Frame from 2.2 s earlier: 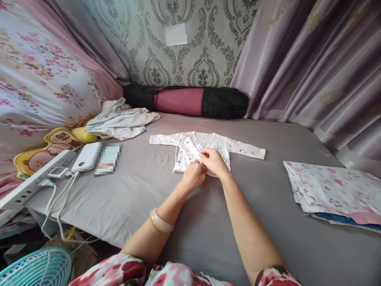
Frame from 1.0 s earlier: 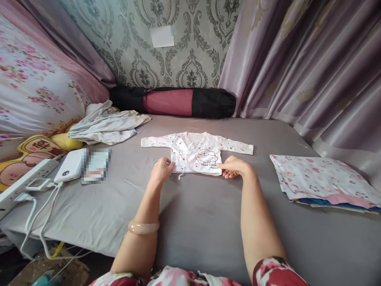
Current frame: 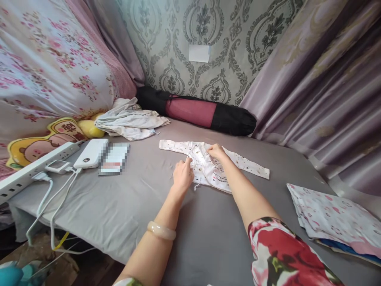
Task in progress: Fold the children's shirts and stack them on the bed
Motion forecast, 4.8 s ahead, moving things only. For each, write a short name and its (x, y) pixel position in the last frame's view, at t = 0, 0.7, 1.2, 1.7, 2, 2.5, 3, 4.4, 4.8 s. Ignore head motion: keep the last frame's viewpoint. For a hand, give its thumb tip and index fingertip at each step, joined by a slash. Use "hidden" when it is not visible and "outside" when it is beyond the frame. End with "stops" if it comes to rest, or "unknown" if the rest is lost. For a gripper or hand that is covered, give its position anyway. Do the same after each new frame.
left hand: (189, 169)/(191, 162) (188, 168)/(191, 163) (198, 165)/(201, 162) (205, 173)/(208, 173) (202, 172)/(206, 173) (210, 173)/(209, 171) (205, 180)/(211, 176) (186, 181)/(188, 169) (189, 160)/(189, 159)
right hand: (208, 152)/(208, 154) (211, 149)/(210, 149) (216, 150)/(213, 149) (217, 156)/(214, 155) (220, 153)/(216, 150) (217, 159)/(216, 151) (219, 183)/(218, 172) (241, 199)/(224, 195) (227, 178)/(218, 178)

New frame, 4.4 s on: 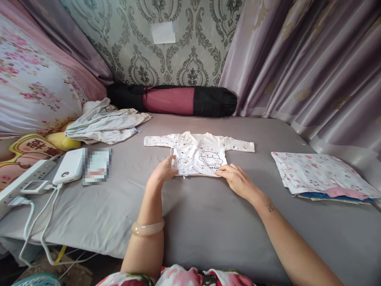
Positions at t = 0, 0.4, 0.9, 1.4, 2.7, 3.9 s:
left hand: (175, 172)/(177, 159) (174, 151)/(175, 149) (147, 149)/(145, 147) (130, 151)/(141, 148) (156, 142)/(147, 138) (176, 151)/(177, 149)
right hand: (229, 176)/(214, 176) (213, 159)/(206, 162) (159, 138)/(158, 139) (146, 143)/(143, 142) (206, 134)/(205, 132) (186, 146)/(188, 139)

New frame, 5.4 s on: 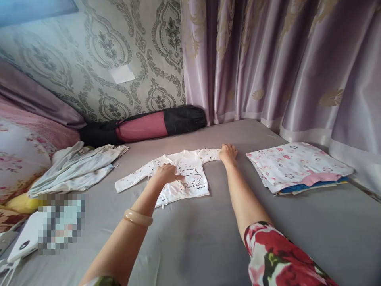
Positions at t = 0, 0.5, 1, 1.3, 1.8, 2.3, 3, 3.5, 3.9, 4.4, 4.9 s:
left hand: (184, 177)/(177, 175) (201, 161)/(199, 154) (206, 162)/(200, 150) (204, 164)/(202, 154) (177, 155)/(175, 151) (172, 160)/(175, 156) (169, 163)/(172, 162) (169, 166)/(173, 164) (170, 167)/(173, 164) (176, 170)/(176, 163) (143, 167)/(144, 164)
right hand: (225, 150)/(222, 147) (224, 148)/(223, 148) (217, 139)/(216, 138) (197, 143)/(195, 143) (192, 147)/(190, 146) (180, 155)/(177, 155) (180, 165)/(180, 159) (188, 160)/(191, 153) (191, 158)/(195, 151) (185, 160)/(188, 153) (174, 165)/(175, 158)

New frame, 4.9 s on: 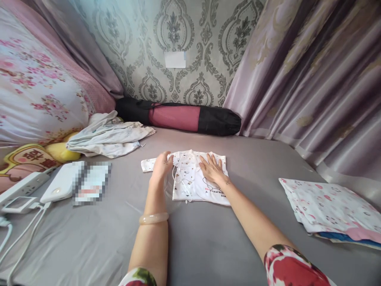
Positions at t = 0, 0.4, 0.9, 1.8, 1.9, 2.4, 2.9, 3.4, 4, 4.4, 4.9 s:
left hand: (172, 155)/(172, 152) (159, 156)/(156, 155) (150, 162)/(145, 160) (159, 139)/(158, 143) (162, 139)/(161, 143) (194, 142)/(196, 144) (182, 161)/(185, 152) (185, 160)/(189, 152) (195, 162)/(194, 156) stops
right hand: (200, 163)/(200, 157) (196, 162)/(196, 154) (187, 159)/(184, 160) unknown

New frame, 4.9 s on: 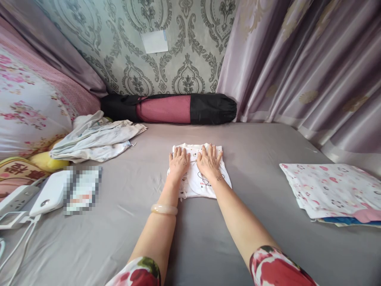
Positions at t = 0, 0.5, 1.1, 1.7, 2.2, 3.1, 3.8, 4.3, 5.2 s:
white patterned baby shirt: (198, 170) (198, 168) (198, 169) (198, 170) (198, 171) (197, 171) (197, 170) (197, 158) (198, 154)
left hand: (189, 154)/(186, 150) (187, 152)/(185, 149) (183, 177)/(180, 166) (198, 195)/(196, 177) (192, 198)/(191, 187) (174, 195)/(182, 192) (173, 185)/(177, 182) (174, 156)/(178, 152) (176, 146)/(176, 147)
right hand: (200, 153)/(204, 146) (203, 152)/(206, 146) (210, 174)/(213, 162) (200, 194)/(196, 178) (207, 199)/(201, 186) (223, 192)/(213, 191) (227, 185)/(217, 183) (222, 154)/(215, 148) (220, 146)/(221, 144)

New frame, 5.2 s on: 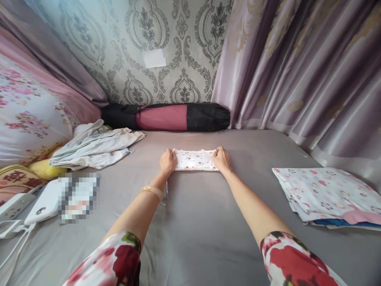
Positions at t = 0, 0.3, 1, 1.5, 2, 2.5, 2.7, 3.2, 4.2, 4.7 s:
left hand: (173, 153)/(173, 154) (172, 152)/(170, 151) (188, 158)/(189, 154) (188, 159)/(186, 153) (181, 160)/(178, 153) (182, 158)/(180, 151) (183, 160)/(179, 153) (185, 159)/(183, 153) (192, 162)/(192, 155) (183, 163)/(183, 157)
right hand: (216, 152)/(216, 150) (217, 151)/(216, 151) (191, 160)/(189, 153) (192, 160)/(191, 153) (203, 159)/(204, 152) (204, 157)/(205, 150) (204, 159)/(207, 152) (201, 157)/(203, 150) (195, 161)/(194, 154) (189, 158)/(189, 152)

